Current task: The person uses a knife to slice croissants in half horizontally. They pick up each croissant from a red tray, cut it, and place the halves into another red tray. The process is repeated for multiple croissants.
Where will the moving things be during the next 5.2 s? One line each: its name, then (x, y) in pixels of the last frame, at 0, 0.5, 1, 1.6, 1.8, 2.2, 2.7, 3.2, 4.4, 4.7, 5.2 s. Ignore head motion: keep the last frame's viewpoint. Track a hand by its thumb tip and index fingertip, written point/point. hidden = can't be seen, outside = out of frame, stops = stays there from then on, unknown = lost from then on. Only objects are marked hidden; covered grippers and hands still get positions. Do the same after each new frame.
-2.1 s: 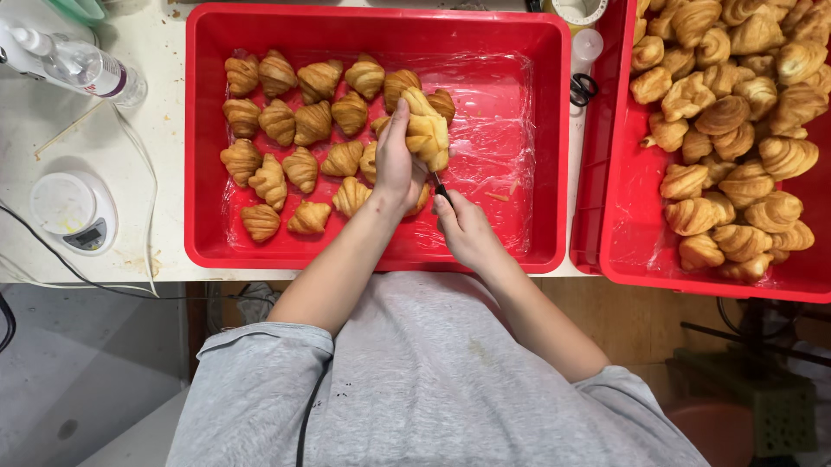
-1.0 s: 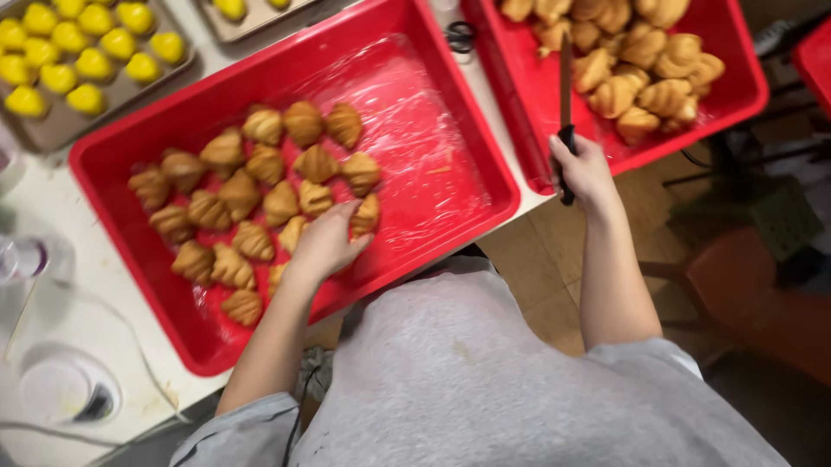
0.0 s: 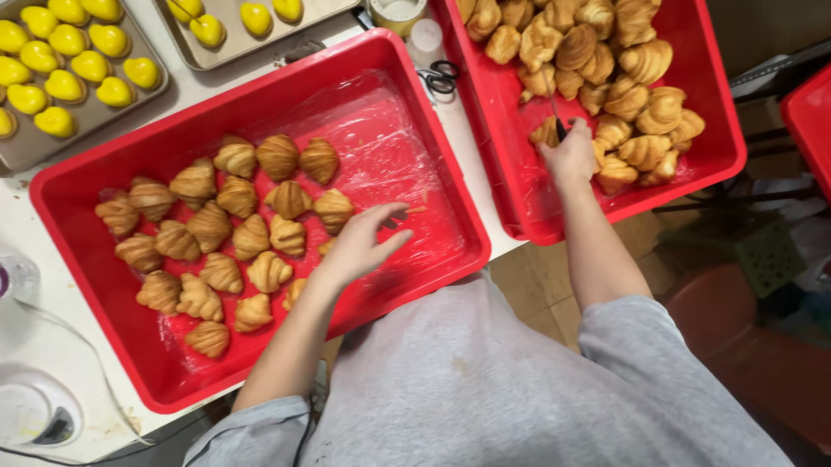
black-handled knife: (558, 125) (576, 114) (419, 174) (322, 241) (321, 237) (312, 239) (306, 230) (304, 239) (308, 252) stops
mini croissant: (545, 134) (523, 147) (348, 211) (308, 219) (300, 219) (301, 220) (297, 220) (287, 217) (285, 213) stops
left hand: (409, 235)/(407, 206) (395, 220)/(393, 194) (317, 217)/(340, 192) (251, 206)/(292, 199) (246, 206)/(284, 199) (256, 208)/(280, 197) (253, 204)/(274, 195) (238, 199)/(262, 190) (240, 202)/(266, 188) (235, 203)/(260, 187) (237, 204)/(268, 191)
right hand: (539, 146)/(572, 122) (522, 170)/(555, 132) (404, 218)/(402, 214) (341, 276)/(343, 283) (338, 275)/(340, 282) (330, 275)/(334, 280) (328, 270)/(332, 274) (324, 273)/(329, 278) (312, 267)/(323, 271) stops

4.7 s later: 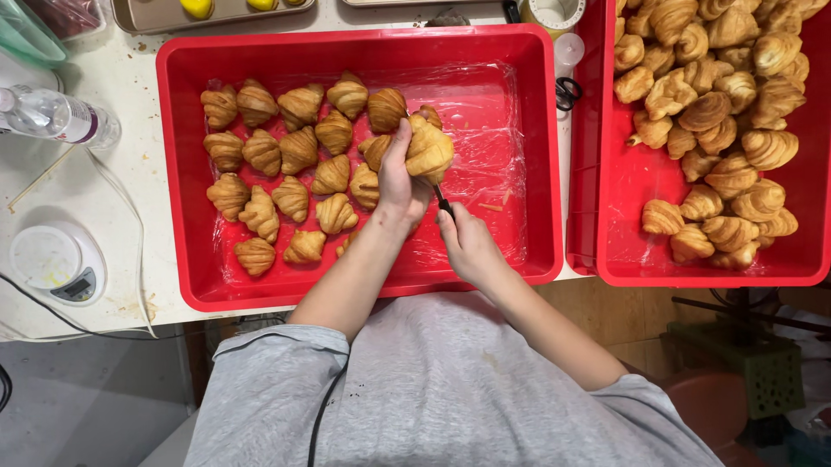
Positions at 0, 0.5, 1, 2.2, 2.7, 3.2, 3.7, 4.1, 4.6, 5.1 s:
black-handled knife: (438, 195) (437, 199) (465, 227) (647, 123) (697, 144) (617, 151) (613, 149) (631, 150) (634, 114) (569, 139)
mini croissant: (428, 150) (428, 151) (424, 143) (504, 154) (487, 164) stops
mini croissant: (652, 130) (652, 130) (652, 130) (660, 121) (594, 162) (523, 190) (524, 193) (523, 190) (470, 154) (490, 159)
small croissant scrap: hidden hidden hidden hidden (626, 172) (560, 203) (561, 205) (565, 199) hidden hidden
left hand: (401, 125)/(422, 120) (399, 127)/(425, 126) (396, 121)/(421, 123) (507, 160)/(503, 138) (569, 186)/(558, 143) (542, 212)/(537, 171) (543, 217)/(539, 178) (544, 208)/(538, 171) (491, 164)/(480, 145) (504, 176)/(489, 139)
right hand: (440, 210)/(445, 221) (439, 214)/(443, 221) (478, 254)/(477, 268) (632, 139)/(641, 134) (646, 173)/(646, 161) (551, 216)/(573, 189) (553, 215)/(570, 195) (551, 202)/(572, 188) (592, 143)/(607, 142) (536, 177)/(542, 172)

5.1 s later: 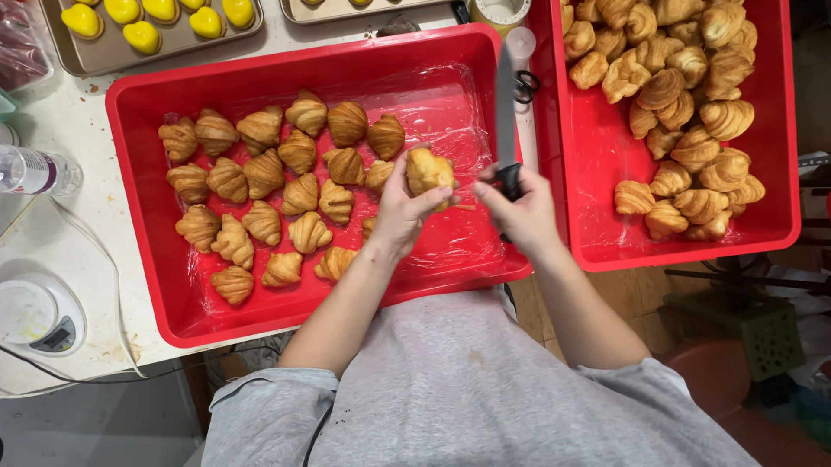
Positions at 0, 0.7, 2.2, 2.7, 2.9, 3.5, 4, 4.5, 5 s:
black-handled knife: (506, 145) (479, 155) (423, 188) (420, 188) (419, 188) (406, 182) (401, 194) stops
mini croissant: (430, 174) (428, 181) (402, 180) (401, 179) (400, 178) (393, 174) (383, 172) (382, 168) (377, 164)
left hand: (445, 190)/(430, 152) (425, 175)/(439, 163) (367, 150)/(398, 141) (369, 147)/(401, 149) (368, 146)/(405, 156) (354, 139)/(385, 137) (343, 139)/(372, 137) (347, 140)/(376, 139) (339, 137)/(370, 134)
right hand: (480, 186)/(486, 180) (453, 200)/(462, 186) (441, 226)/(425, 227) (435, 228)/(423, 226) (433, 230)/(423, 228) (420, 223)/(415, 220) (413, 227)/(414, 226) (409, 223)/(412, 222) (405, 221)/(411, 222)

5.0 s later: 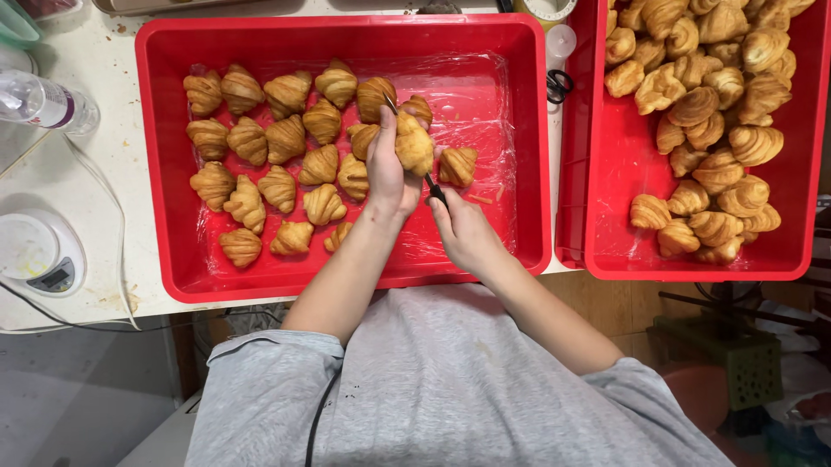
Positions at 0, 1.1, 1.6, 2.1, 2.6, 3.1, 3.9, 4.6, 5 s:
black-handled knife: (430, 183) (448, 216) (516, 152) (530, 152) (535, 162) (536, 161) (540, 161) (541, 147) (506, 90)
mini croissant: (413, 144) (399, 140) (469, 160) (488, 170) (509, 173) (509, 173) (509, 175) (504, 160) (472, 112)
left hand: (379, 112)/(409, 113) (359, 108)/(397, 111) (433, 141)/(459, 131) (463, 164)/(477, 149) (494, 183)/(494, 171) (491, 182)/(492, 170) (489, 184)/(492, 173) (449, 157)/(460, 159) (422, 164)/(431, 162)
right hand: (433, 204)/(437, 207) (456, 244)/(460, 256) (494, 166)/(492, 162) (507, 165)/(506, 169) (534, 168)/(517, 175) (533, 168)/(514, 173) (534, 172)/(513, 174) (522, 160)/(517, 164) (475, 106)/(489, 105)

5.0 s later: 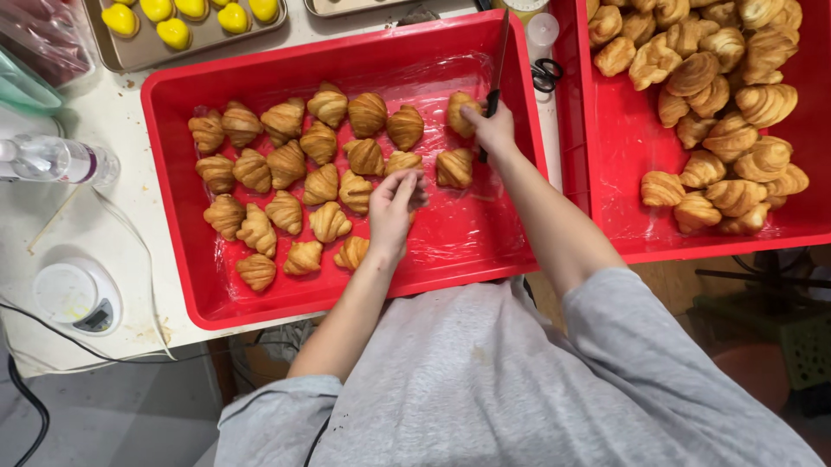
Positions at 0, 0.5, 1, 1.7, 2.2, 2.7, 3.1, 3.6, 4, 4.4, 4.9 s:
black-handled knife: (495, 88) (629, 143) (648, 170) (529, 164) (432, 196) (430, 189) (413, 185) (397, 190) (400, 201) (402, 201) (417, 212)
mini croissant: (662, 189) (662, 189) (652, 185) (438, 181) (413, 172) (414, 173) (394, 164) (378, 162) (380, 161) (387, 160) (397, 162)
left hand: (410, 178)/(420, 173) (425, 180)/(431, 177) (427, 180)/(433, 175) (412, 170)/(442, 159) (383, 147)/(411, 146) (388, 143)/(412, 148) (363, 137)/(382, 135) (344, 133)/(367, 133) (342, 136)/(368, 134) (348, 135)/(376, 134) (359, 136)/(387, 136)
right hand: (463, 109)/(479, 106) (603, 167)/(595, 171) (639, 197)/(676, 175) (506, 187)/(489, 189) (445, 230)/(432, 240) (441, 221)/(433, 226) (424, 215)/(417, 223) (410, 217)/(406, 226) (406, 222)/(405, 227) (406, 218)/(408, 223) (422, 229)/(420, 237)

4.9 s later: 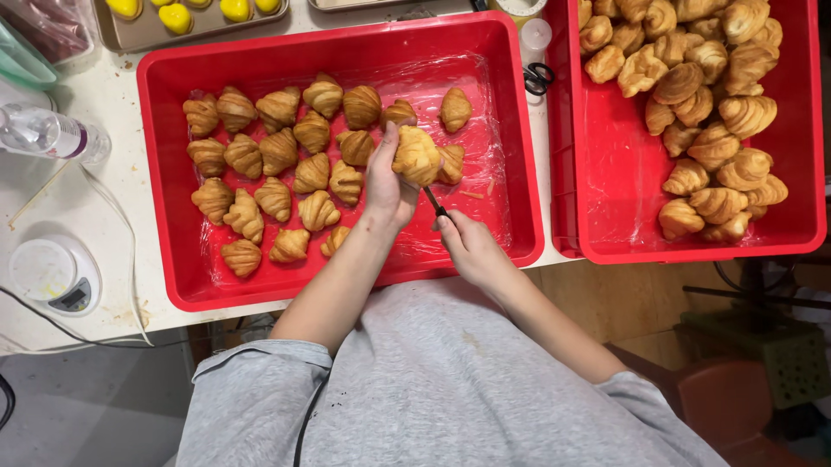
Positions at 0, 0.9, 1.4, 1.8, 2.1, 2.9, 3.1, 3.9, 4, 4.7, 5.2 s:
black-handled knife: (435, 204) (809, 163) (750, 163) (535, 172) (508, 170) (540, 137) (468, 179) (455, 181) (452, 175) (429, 165) (424, 188)
mini croissant: (415, 156) (503, 223) stops
mini croissant: (745, 170) (769, 169) (661, 164) (482, 195) (456, 179) (449, 172) (427, 151) (430, 158) (431, 163) (413, 155) (400, 149)
left hand: (384, 126)/(410, 128) (463, 172)/(458, 157) (502, 189)/(511, 190) (464, 161)/(474, 146) (420, 149)/(464, 157) (435, 145)/(455, 145) (400, 134)/(427, 129) (404, 128)/(429, 125) (408, 128)/(431, 126) (380, 116)/(409, 114) (367, 116)/(399, 110)
right hand: (439, 219)/(436, 229) (740, 170)/(787, 174) (658, 186)/(691, 172) (482, 228)/(507, 183) (465, 214)/(483, 177) (494, 172)/(501, 170) (474, 199)/(461, 217) (459, 209)/(463, 225) (459, 204)/(462, 222) (437, 202)/(443, 216) (426, 203)/(434, 209)

